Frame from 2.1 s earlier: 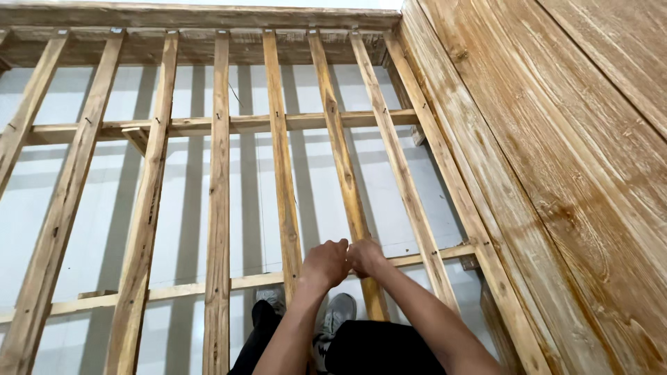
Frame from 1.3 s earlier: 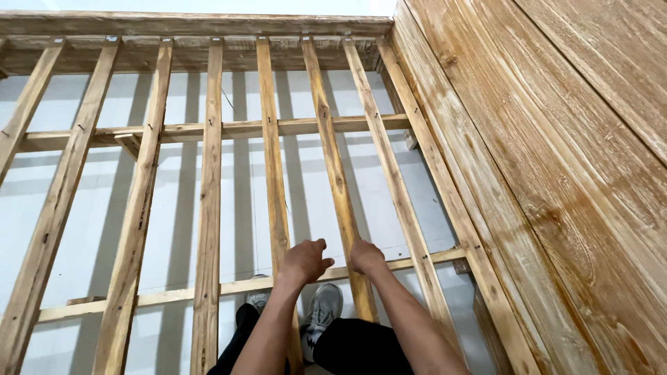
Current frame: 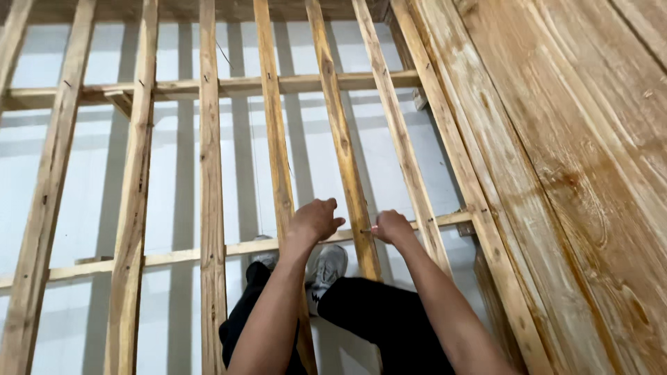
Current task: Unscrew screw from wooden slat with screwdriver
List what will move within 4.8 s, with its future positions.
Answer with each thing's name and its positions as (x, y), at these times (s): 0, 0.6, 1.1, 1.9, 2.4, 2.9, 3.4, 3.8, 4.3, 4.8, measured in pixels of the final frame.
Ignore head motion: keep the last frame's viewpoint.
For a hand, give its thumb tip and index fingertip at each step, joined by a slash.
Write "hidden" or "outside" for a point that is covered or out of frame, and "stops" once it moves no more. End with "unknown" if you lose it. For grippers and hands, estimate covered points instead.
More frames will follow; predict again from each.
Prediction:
small screwdriver with white-capped handle: (372, 229) (368, 229) (369, 230) (371, 232) (351, 224) (351, 224) (351, 224) (351, 224) (368, 231) (349, 223)
right hand: (371, 230)/(379, 229) (369, 227)/(375, 227) (365, 226)/(362, 225) (368, 229)/(372, 228) (364, 226)/(363, 226) (351, 225)/(356, 229) (367, 226)/(366, 223) (365, 229)/(366, 230) (354, 230)/(366, 232) (362, 227)/(362, 230)

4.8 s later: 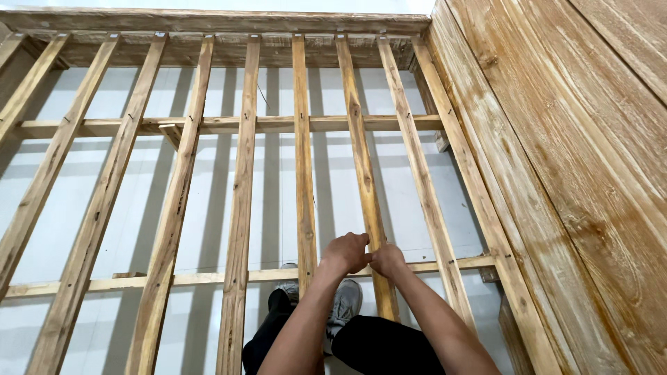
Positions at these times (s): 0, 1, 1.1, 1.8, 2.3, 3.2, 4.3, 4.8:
small screwdriver with white-capped handle: (369, 256) hidden hidden hidden hidden hidden (393, 259) (396, 261)
left hand: (373, 258)/(365, 244) (369, 256)/(360, 244) (370, 256)/(360, 244) (371, 258)/(364, 245) (374, 261)/(367, 247) (371, 259)/(364, 246) (374, 261)/(365, 248) (374, 268)/(384, 254)
right hand: (382, 261)/(381, 264) (384, 259)/(383, 262) (384, 262)/(382, 264) (385, 259)/(386, 268) (382, 261)/(383, 267) (390, 263)/(393, 264) (381, 262)/(390, 253) (389, 262)/(398, 260)

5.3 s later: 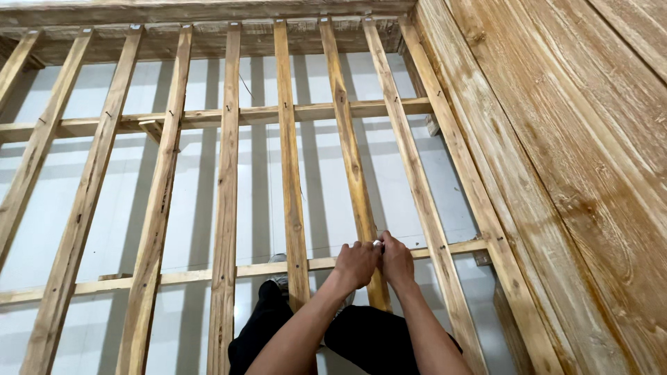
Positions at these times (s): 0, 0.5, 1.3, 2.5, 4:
left hand: (368, 268)/(377, 249) (375, 269)/(380, 250) (374, 273)/(373, 247) (357, 264)/(351, 246) (349, 301)/(350, 281)
right hand: (380, 247)/(380, 247) (382, 252)/(381, 248) (383, 262)/(380, 249) (379, 251)/(374, 234) (377, 252)/(379, 238)

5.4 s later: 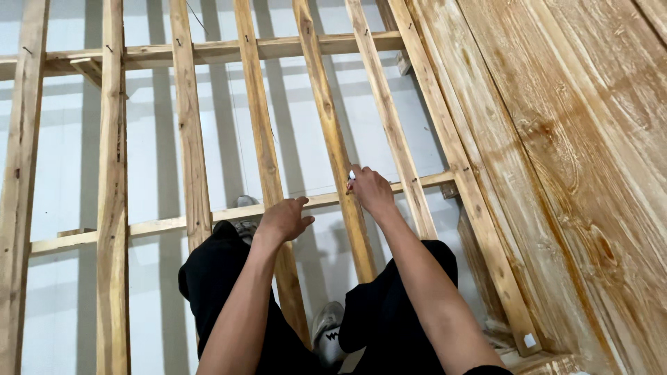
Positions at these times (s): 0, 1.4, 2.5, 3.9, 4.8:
right hand: (355, 185)/(355, 175) (347, 182)/(351, 168) (342, 179)/(346, 172) (348, 189)/(343, 172) (347, 184)/(344, 177)

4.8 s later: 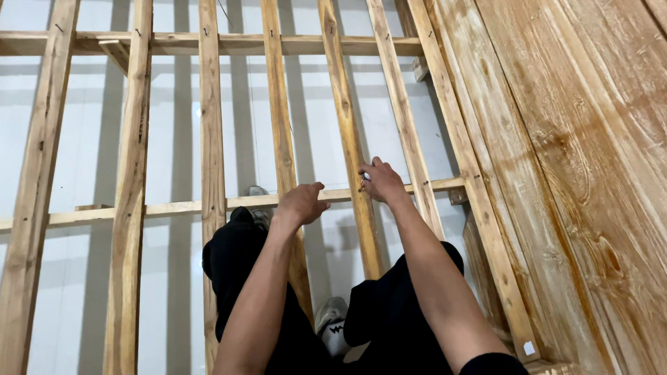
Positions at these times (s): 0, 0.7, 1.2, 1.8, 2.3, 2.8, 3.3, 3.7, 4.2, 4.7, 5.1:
right hand: (363, 181)/(361, 174) (359, 173)/(368, 174) (364, 184)/(363, 168) (366, 180)/(361, 165) (356, 180)/(361, 165) (365, 177)/(362, 169) (366, 185)/(359, 176) (361, 177)/(363, 174) (376, 189)/(364, 180) (365, 186)/(366, 166) (373, 186)/(369, 175)

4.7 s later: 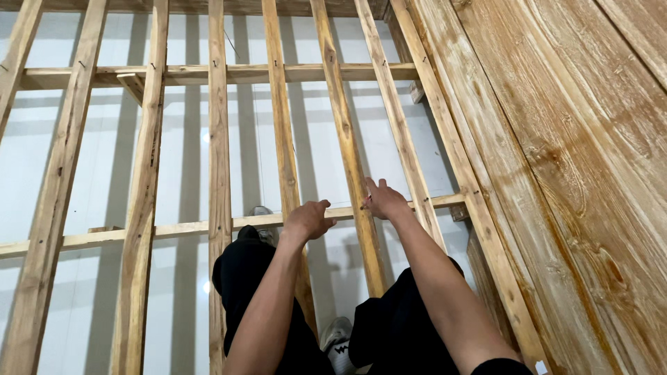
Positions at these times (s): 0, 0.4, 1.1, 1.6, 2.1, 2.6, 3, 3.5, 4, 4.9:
right hand: (366, 201)/(367, 181) (374, 200)/(370, 190) (368, 199)/(377, 187) (369, 203)/(365, 198) (363, 204)/(357, 194) (369, 196)/(371, 190) (369, 203)/(363, 195) (367, 192)/(375, 190) (374, 207)/(358, 190) (369, 202)/(363, 183)

